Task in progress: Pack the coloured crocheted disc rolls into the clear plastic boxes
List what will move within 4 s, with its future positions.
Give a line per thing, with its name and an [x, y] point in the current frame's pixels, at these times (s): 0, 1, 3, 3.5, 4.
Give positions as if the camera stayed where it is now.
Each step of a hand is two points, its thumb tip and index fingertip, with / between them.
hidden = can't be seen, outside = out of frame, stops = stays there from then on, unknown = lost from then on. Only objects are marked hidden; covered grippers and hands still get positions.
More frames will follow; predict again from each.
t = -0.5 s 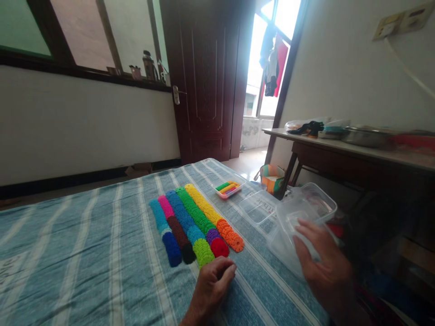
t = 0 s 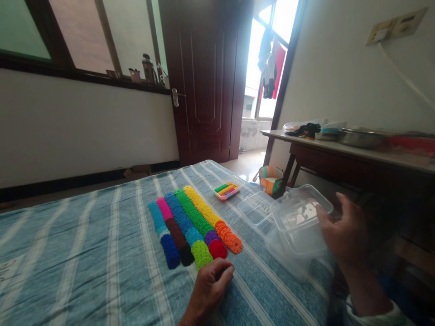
small clear plastic box: [302, 222] [279, 246] hidden hidden hidden
large clear plastic box: [296, 241] [274, 250] [270, 281] [280, 255] [286, 248]
left hand: [234, 266]/[235, 276] [238, 269]/[237, 254] unknown
right hand: [318, 205]/[334, 193] [306, 222]/[301, 217] [278, 249]/[266, 250] [296, 228]/[292, 223] [299, 227]/[296, 221]

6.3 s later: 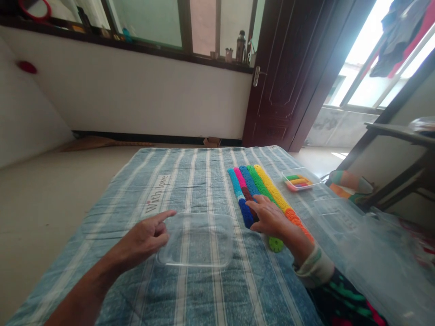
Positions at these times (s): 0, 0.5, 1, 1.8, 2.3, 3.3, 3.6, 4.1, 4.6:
dark blue crocheted disc stack: [249, 222] [249, 222] [249, 222] [249, 222] [249, 222] [249, 220] [250, 221] [249, 219] [182, 262]
left hand: [172, 235]/[175, 211] [179, 211]/[178, 208] [179, 215]/[180, 213] [179, 215]/[181, 213] [180, 215]/[181, 213] [180, 216]/[181, 214] [180, 215]/[182, 214] [180, 216]/[182, 215] [182, 222]/[186, 213]
right hand: [254, 228]/[245, 208] [253, 230]/[241, 203] [252, 229]/[240, 202] [252, 229]/[242, 203] [252, 228]/[242, 203] [253, 222]/[247, 217] [255, 222]/[251, 221] [255, 220]/[250, 220] [191, 257]/[186, 263]

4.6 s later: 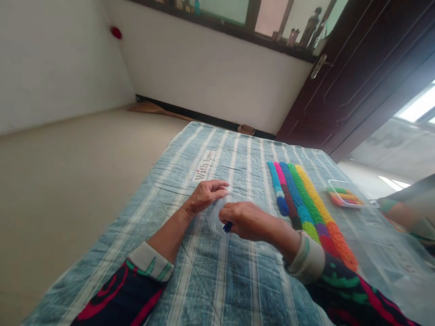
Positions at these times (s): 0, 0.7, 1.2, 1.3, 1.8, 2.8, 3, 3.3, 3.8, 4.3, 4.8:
dark blue crocheted disc stack: [228, 226] [219, 226] [220, 223] [218, 223] [221, 225] stops
dark blue crocheted disc stack: [284, 211] [284, 211] [284, 211] [284, 211] [284, 211] [284, 206] [283, 206] [272, 212] [230, 227] [227, 225] [225, 228]
left hand: [229, 193]/[230, 186] [222, 201]/[222, 193] [219, 221]/[222, 218] [220, 220]/[221, 218] [222, 213]/[219, 221] [223, 214]/[220, 224] [223, 214]/[220, 225] [223, 215]/[219, 226] [222, 213]/[221, 225] [223, 215]/[222, 224] [223, 219]/[227, 221]
right hand: [232, 225]/[229, 229] [227, 230]/[216, 227] [227, 227]/[221, 220] [236, 220]/[229, 213] [286, 209]/[282, 205] [287, 209]/[283, 208] [287, 210]/[282, 208] [272, 213]/[268, 210] [231, 229]/[224, 232] [232, 228]/[225, 226] [229, 227]/[223, 219]

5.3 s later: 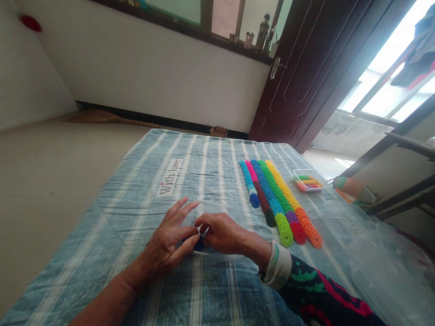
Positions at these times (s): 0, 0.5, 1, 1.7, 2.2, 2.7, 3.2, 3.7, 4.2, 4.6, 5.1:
dark blue crocheted disc stack: [255, 200] [255, 200] [255, 200] [255, 200] [255, 199] [254, 199] [254, 201] [252, 205] [249, 209] [240, 217] [205, 251]
left hand: [194, 235]/[200, 237] [195, 236]/[200, 241] [195, 236]/[199, 238] [189, 231]/[197, 227] [189, 231]/[196, 227] [191, 232]/[196, 228] [191, 232]/[196, 228] [192, 232]/[196, 229] stops
right hand: [206, 239]/[194, 235] [206, 239]/[195, 232] [221, 223]/[215, 219] [258, 204]/[254, 200] [257, 204]/[253, 199] [257, 203]/[253, 196] [259, 202]/[252, 199] [256, 207]/[252, 209] [251, 213]/[250, 215] [239, 222]/[239, 221] [215, 244]/[206, 255]

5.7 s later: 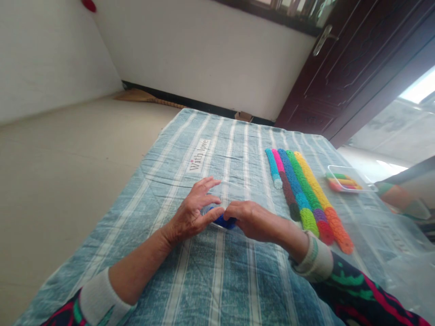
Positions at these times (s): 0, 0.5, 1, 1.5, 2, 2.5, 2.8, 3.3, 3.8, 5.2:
left hand: [221, 209]/[221, 206] [222, 215]/[229, 210] [233, 235]/[232, 214] [232, 227]/[233, 216] [231, 225]/[232, 215] [230, 225]/[230, 216] stops
right hand: [237, 220]/[225, 227] [233, 218]/[221, 217] [232, 218]/[222, 211] [249, 195]/[242, 190] [284, 182]/[280, 182] [281, 182]/[280, 181] [280, 183]/[279, 182] [278, 183]/[279, 182] [277, 184]/[278, 182] [277, 184]/[276, 178]

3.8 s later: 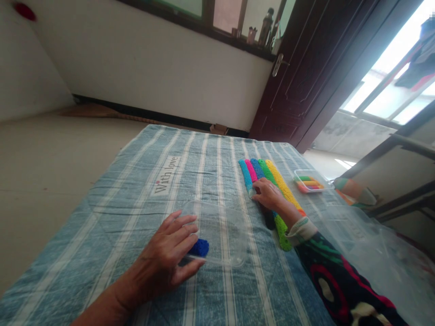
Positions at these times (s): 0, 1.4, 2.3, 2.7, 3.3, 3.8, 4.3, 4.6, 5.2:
pale blue crocheted disc stack: [251, 192] [252, 192] [252, 192] [252, 192] [253, 192] [253, 192] [253, 193] [254, 195] [244, 209]
right hand: [254, 196]/[255, 194] [254, 197]/[252, 190] [253, 197]/[251, 188] [254, 197]/[251, 189] [254, 197]/[251, 187] [254, 196]/[252, 191] [255, 196]/[252, 192] [255, 198]/[255, 196] [245, 210]/[248, 210]

